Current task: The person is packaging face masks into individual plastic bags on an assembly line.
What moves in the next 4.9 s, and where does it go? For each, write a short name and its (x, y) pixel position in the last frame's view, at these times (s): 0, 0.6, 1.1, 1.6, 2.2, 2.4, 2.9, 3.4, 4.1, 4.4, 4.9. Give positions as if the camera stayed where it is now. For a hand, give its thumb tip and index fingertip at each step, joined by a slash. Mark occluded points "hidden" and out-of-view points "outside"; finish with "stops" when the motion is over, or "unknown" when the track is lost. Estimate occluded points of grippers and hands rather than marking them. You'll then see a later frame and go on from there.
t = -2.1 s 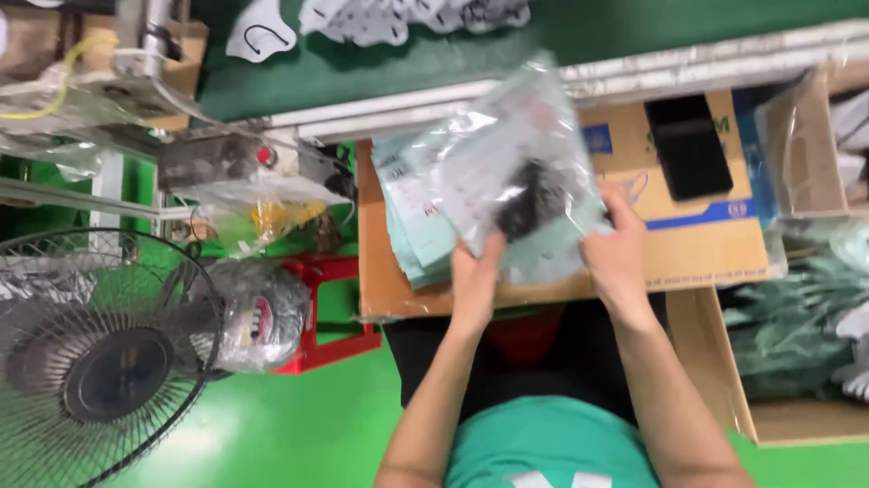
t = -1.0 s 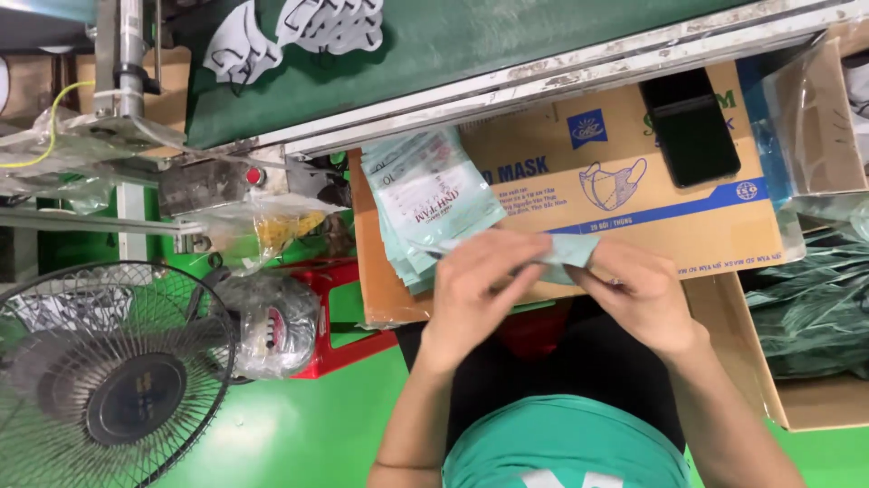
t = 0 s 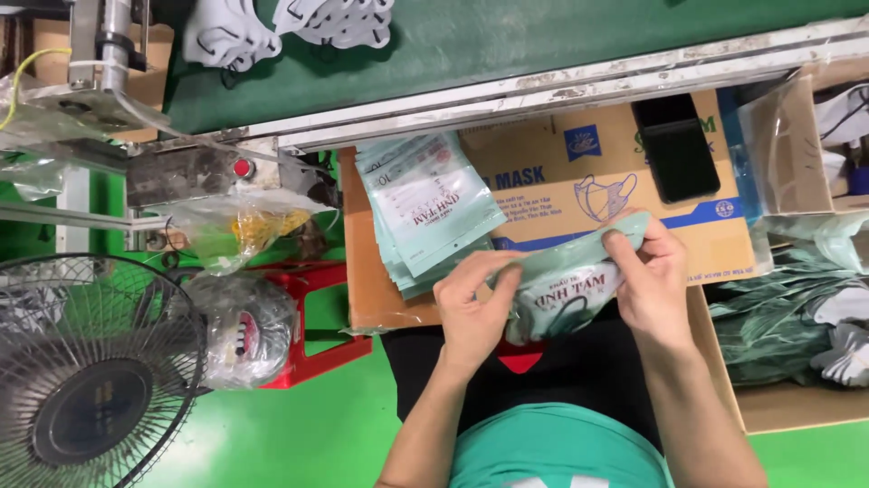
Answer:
mint green plastic mask bag: (570, 285) (546, 298) (608, 263) hidden hidden hidden hidden hidden hidden hidden hidden
stack of grey face masks: (333, 19) (333, 19) (333, 19) (333, 19) (367, 123) (519, 169) (604, 224) (604, 241) (582, 221) (596, 241) (603, 258)
left hand: (511, 266)/(519, 254) (542, 290)/(539, 277) (523, 284)/(524, 265) (440, 264)/(442, 248) (392, 212)/(326, 166) (472, 214)/(471, 181) (597, 261)/(586, 203) (610, 272)/(570, 194) (595, 245)/(582, 227) (599, 273)/(577, 227) (568, 241)/(573, 239)
right hand: (609, 238)/(609, 238) (581, 283)/(578, 270) (652, 261)/(645, 248) (417, 91)/(388, 43) (418, 111)/(396, 112) (543, 207)/(532, 146) (598, 256)/(646, 160) (593, 268)/(647, 177) (636, 226)/(648, 209) (629, 232)/(626, 229) (669, 250)/(664, 256)

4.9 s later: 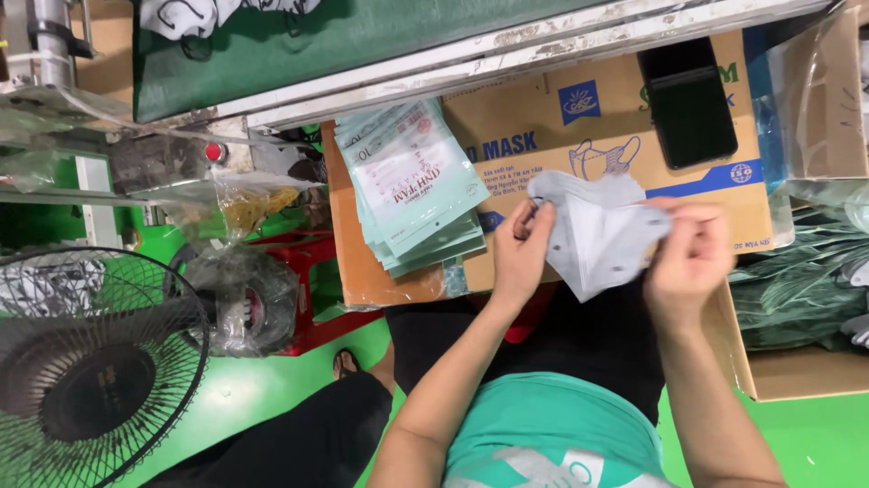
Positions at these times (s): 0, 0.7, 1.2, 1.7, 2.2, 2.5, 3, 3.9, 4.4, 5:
stack of grey face masks: (592, 228) (590, 191) (598, 209) (630, 171) (492, 210) (520, 224) (515, 205) (531, 148) hidden hidden
mint green plastic mask bag: (410, 174) (410, 174) (410, 174) (410, 174) (413, 161) (443, 165) (466, 159) (533, 153) (552, 243) (569, 268)
left hand: (554, 210)/(562, 207) (603, 246)/(559, 185) (591, 232)/(552, 162) (478, 233)/(475, 217) (438, 223)/(443, 208) (458, 220)/(451, 210) (499, 233)/(480, 198) (546, 249)/(553, 235) (514, 286)/(510, 265) (499, 286)/(492, 281)
right hand: (666, 217)/(660, 224) (659, 221)/(626, 209) (590, 228)/(632, 171) (646, 182)/(649, 172) (496, 204)/(497, 178) (509, 219)/(520, 204) (528, 207)/(539, 175) (564, 217)/(563, 198) (566, 260)/(565, 236) (641, 222)/(637, 219)

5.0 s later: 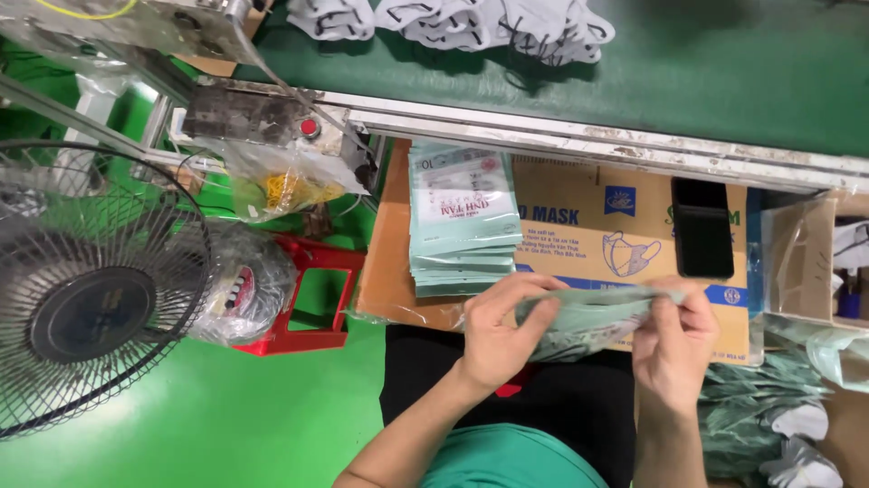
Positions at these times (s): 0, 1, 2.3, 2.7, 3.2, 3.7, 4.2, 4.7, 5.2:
stack of grey face masks: (550, 27) (550, 27) (599, 222) (623, 270) (643, 271) (652, 272) (639, 288) (642, 267) (513, 255)
left hand: (556, 307)/(552, 300) (567, 319)/(557, 310) (570, 220)/(575, 172) (590, 274)/(600, 245) (594, 296)/(616, 232) (599, 292)/(593, 218) (618, 325)/(606, 232) (581, 289)/(576, 231) (464, 247)/(469, 238)
right hand: (663, 295)/(662, 291) (603, 320)/(603, 310) (624, 253)/(602, 209) (617, 295)/(673, 224) (609, 300)/(696, 232) (633, 291)/(715, 241) (601, 312)/(686, 245) (654, 274)/(651, 273) (548, 235)/(541, 224)

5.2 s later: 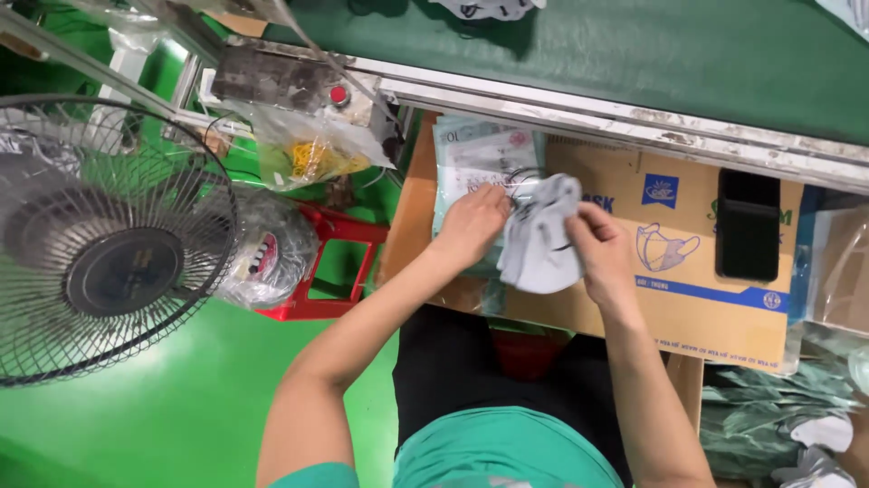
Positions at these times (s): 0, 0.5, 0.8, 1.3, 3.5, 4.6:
stack of grey face masks: (543, 233) (557, 248) (580, 240) (605, 230) hidden hidden
mint green plastic mask bag: (486, 163) (536, 177) (566, 178) (598, 188) hidden hidden
stack of grey face masks: hidden hidden outside outside outside (628, 158)
left hand: (490, 222)/(497, 213) (538, 232)/(539, 225) (533, 234)/(515, 206) (595, 243)/(590, 227) (466, 227)/(427, 199) (594, 194)/(611, 135)
right hand: (582, 215)/(575, 204) (564, 241)/(578, 231) (626, 234)/(631, 224) (634, 272)/(625, 255) (834, 58)/(850, 51) (675, 183)/(656, 139)

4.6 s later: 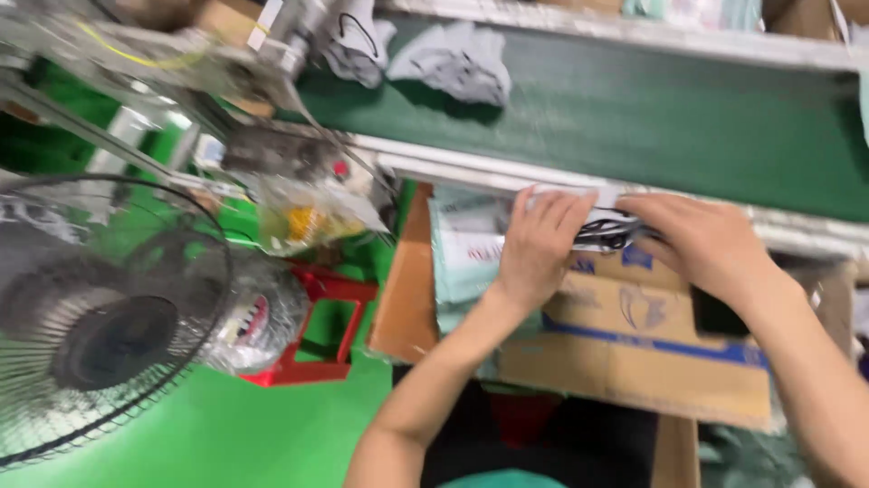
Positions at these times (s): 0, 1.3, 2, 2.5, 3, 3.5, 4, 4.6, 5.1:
stack of grey face masks: (600, 224) (677, 331) (669, 344) (680, 347) (686, 343) (684, 342) (718, 336) (703, 358) (688, 331)
left hand: (570, 249)/(583, 197) (630, 356)/(617, 322) (639, 339)/(616, 338) (592, 307)/(601, 312) (599, 309)/(598, 316) (586, 304)/(588, 311) (632, 358)/(627, 320) (619, 372)/(631, 297) (548, 302)/(557, 284)
right hand: (642, 239)/(622, 200) (662, 334)/(663, 332) (673, 349)/(660, 345) (737, 367)/(727, 369) (731, 370)/(717, 370) (719, 364)/(703, 366) (698, 362)/(687, 348) (613, 366)/(689, 312) (669, 323)/(665, 318)

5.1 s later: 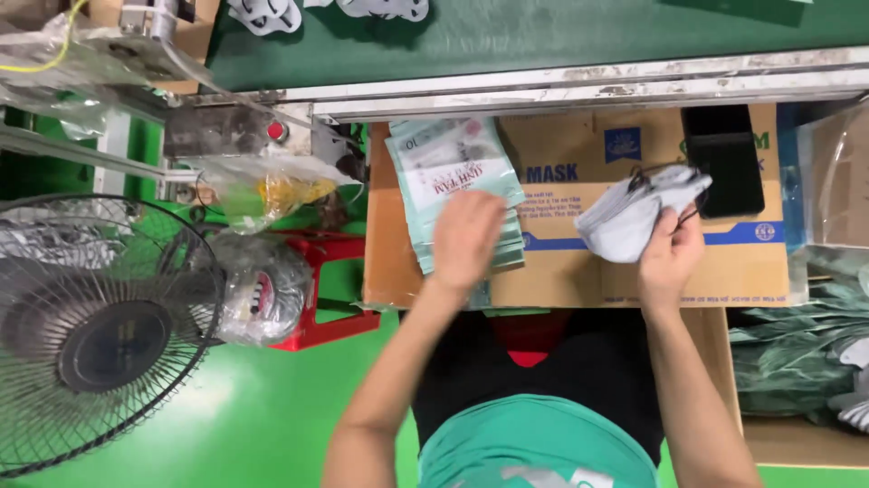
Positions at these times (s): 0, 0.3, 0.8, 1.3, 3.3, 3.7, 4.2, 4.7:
stack of grey face masks: (638, 214) (519, 200) (538, 233) (578, 208) hidden hidden hidden hidden
mint green plastic mask bag: (455, 169) (435, 162) (488, 163) (532, 180) (582, 265) (665, 162) hidden hidden
stack of grey face masks: (373, 8) (373, 8) (373, 8) (373, 8) (373, 8) (373, 8) outside (626, 147)
left hand: (510, 222)/(511, 201) (465, 206)/(467, 196) (509, 206)/(508, 194) (536, 240)/(524, 215) (529, 241)/(530, 230) (543, 225)/(534, 189) (475, 226)/(447, 178) (577, 182)/(571, 141)
right hand: (655, 209)/(650, 205) (566, 183)/(557, 174) (544, 220)/(551, 209) (599, 219)/(622, 197) (598, 261)/(598, 249) (659, 177)/(682, 160) outside (639, 204)/(637, 135)

